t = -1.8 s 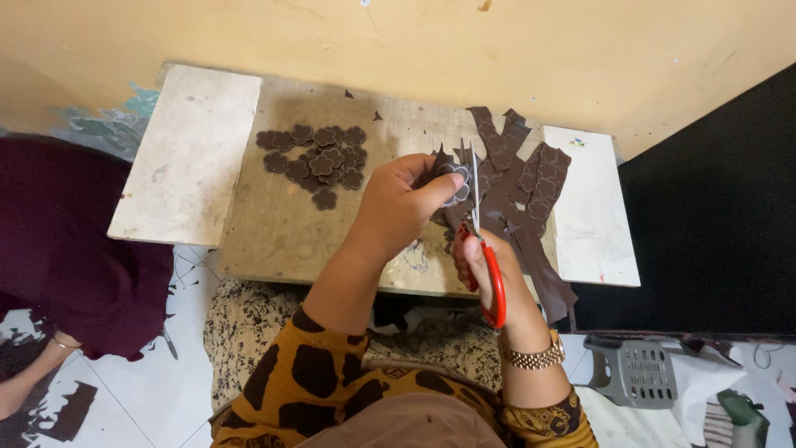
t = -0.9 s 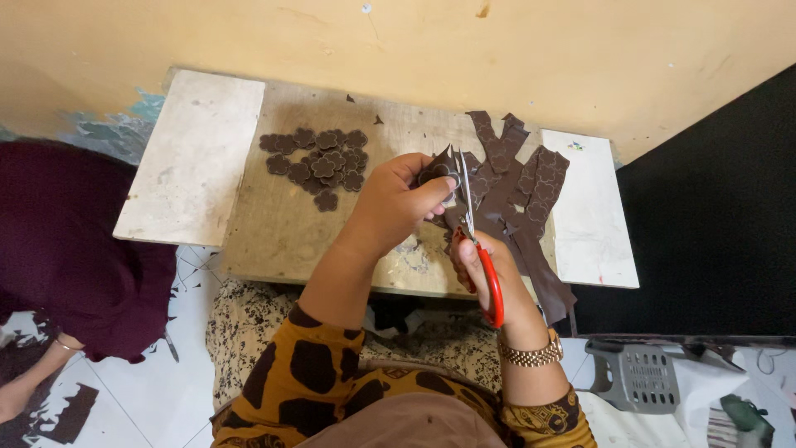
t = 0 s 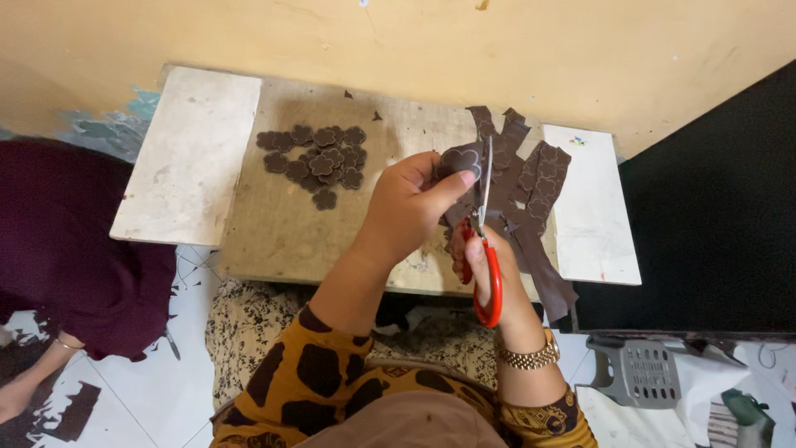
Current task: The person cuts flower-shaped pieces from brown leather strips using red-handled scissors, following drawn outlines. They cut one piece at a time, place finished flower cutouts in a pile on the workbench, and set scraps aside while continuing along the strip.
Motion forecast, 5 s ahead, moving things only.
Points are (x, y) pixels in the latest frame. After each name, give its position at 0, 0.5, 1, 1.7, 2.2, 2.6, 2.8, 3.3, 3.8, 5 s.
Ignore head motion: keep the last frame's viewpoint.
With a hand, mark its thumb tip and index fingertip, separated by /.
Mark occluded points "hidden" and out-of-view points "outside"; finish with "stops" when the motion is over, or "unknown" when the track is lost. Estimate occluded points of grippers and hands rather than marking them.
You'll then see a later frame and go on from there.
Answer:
brown leather flower piece: (461, 167) (462, 165) (458, 169) (452, 173) (455, 174) (466, 180) (468, 183) (472, 187) (471, 187) (444, 175)
left hand: (465, 179)/(463, 183) (468, 177)/(466, 184) (461, 178)/(462, 185) (455, 181)/(457, 189) (460, 179)/(462, 187) (463, 181)/(461, 172) (462, 188)/(462, 180) (470, 186)/(465, 190) (470, 186)/(464, 190) (443, 166)/(443, 166)
right hand: (476, 240)/(460, 255) (479, 239)/(463, 256) (479, 251)/(454, 255) (473, 251)/(466, 268) (474, 255)/(461, 267) (486, 256)/(461, 269) (489, 253)/(461, 269) (483, 244)/(464, 258) (489, 246)/(465, 256) (460, 244)/(459, 269)

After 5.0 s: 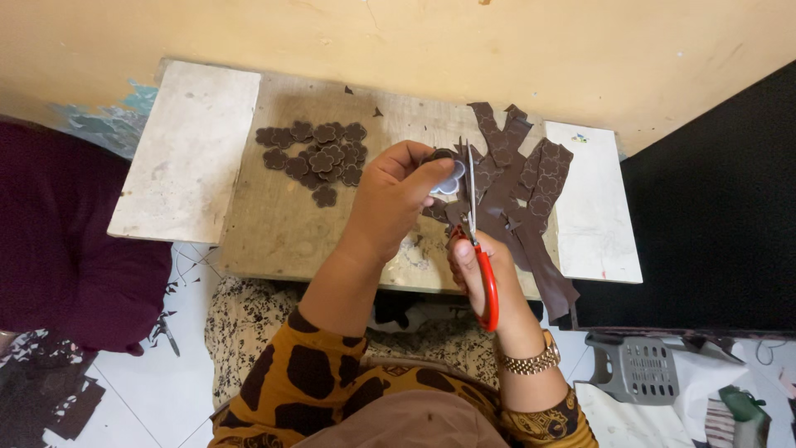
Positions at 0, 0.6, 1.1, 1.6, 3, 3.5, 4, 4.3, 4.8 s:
red-handled scissors: (473, 233) (479, 231) (478, 229) (473, 232) (472, 239) (486, 239) stops
brown leather flower piece: (445, 173) (460, 166) (457, 161) (452, 156) (451, 177) (469, 185) stops
left hand: (445, 164)/(445, 164) (468, 176)/(467, 155) (462, 172)/(462, 150) (455, 164)/(447, 145) (454, 180)/(449, 169) (471, 190)/(467, 191) (474, 189)/(463, 196) (468, 181)/(467, 181) (473, 182)/(472, 182)
right hand: (462, 243)/(460, 267) (478, 239)/(456, 258) (473, 235)/(459, 257) (462, 238)/(458, 264) (464, 252)/(461, 269) (490, 251)/(463, 268) (479, 242)/(464, 262) (482, 246)/(465, 264) (489, 241)/(466, 266)

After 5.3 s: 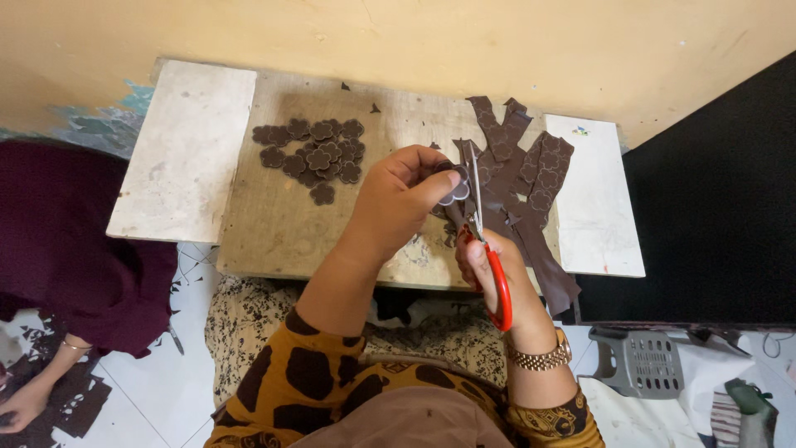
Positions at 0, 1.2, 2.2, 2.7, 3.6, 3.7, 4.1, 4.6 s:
red-handled scissors: (479, 234) (451, 225) (504, 249) (505, 244) (583, 139) (589, 154) (519, 207) (499, 222)
brown leather flower piece: (451, 183) hidden (328, 150) stops
brown leather strip with flower outlines: hidden (446, 211) (441, 213) (443, 204) (447, 133) (443, 135) (430, 131) (427, 131)
left hand: (452, 177)/(451, 169) (371, 183)/(327, 146) (435, 221)/(428, 196) (429, 200)/(424, 180) (471, 148)/(484, 154) (481, 165)/(482, 178) (474, 156)/(480, 167) (474, 159)/(478, 162)
right hand: (474, 243)/(467, 267) (430, 236)/(424, 250) (482, 246)/(471, 264) (482, 241)/(471, 258) (510, 149)/(533, 153) (506, 155)/(533, 159) (479, 222)/(480, 217) (486, 246)/(465, 234)

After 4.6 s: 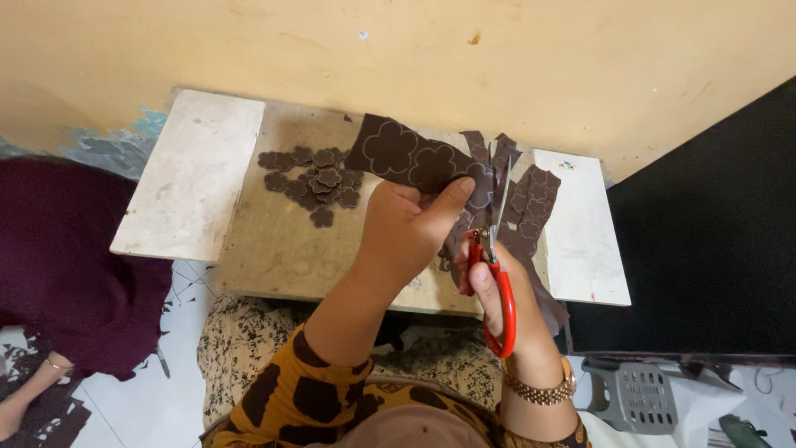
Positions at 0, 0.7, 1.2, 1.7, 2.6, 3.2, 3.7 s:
red-handled scissors: (490, 246) (488, 250) (486, 255) (483, 257) (487, 258) (507, 249) (500, 244)
brown leather strip with flower outlines: (423, 161) (420, 165) (416, 162) (412, 157) (421, 163) (446, 197) (459, 219)
left hand: (466, 187)/(470, 189) (473, 197)/(474, 201) (468, 199)/(463, 205) (462, 199)/(463, 194) (471, 202)/(469, 198) (494, 209)/(491, 206) (497, 210)/(503, 211)
right hand: (477, 268)/(457, 258) (479, 271)/(455, 265) (482, 274)/(464, 279) (479, 275)/(469, 288) (484, 279)/(466, 280) (515, 268)/(467, 276) (497, 262)/(462, 244)

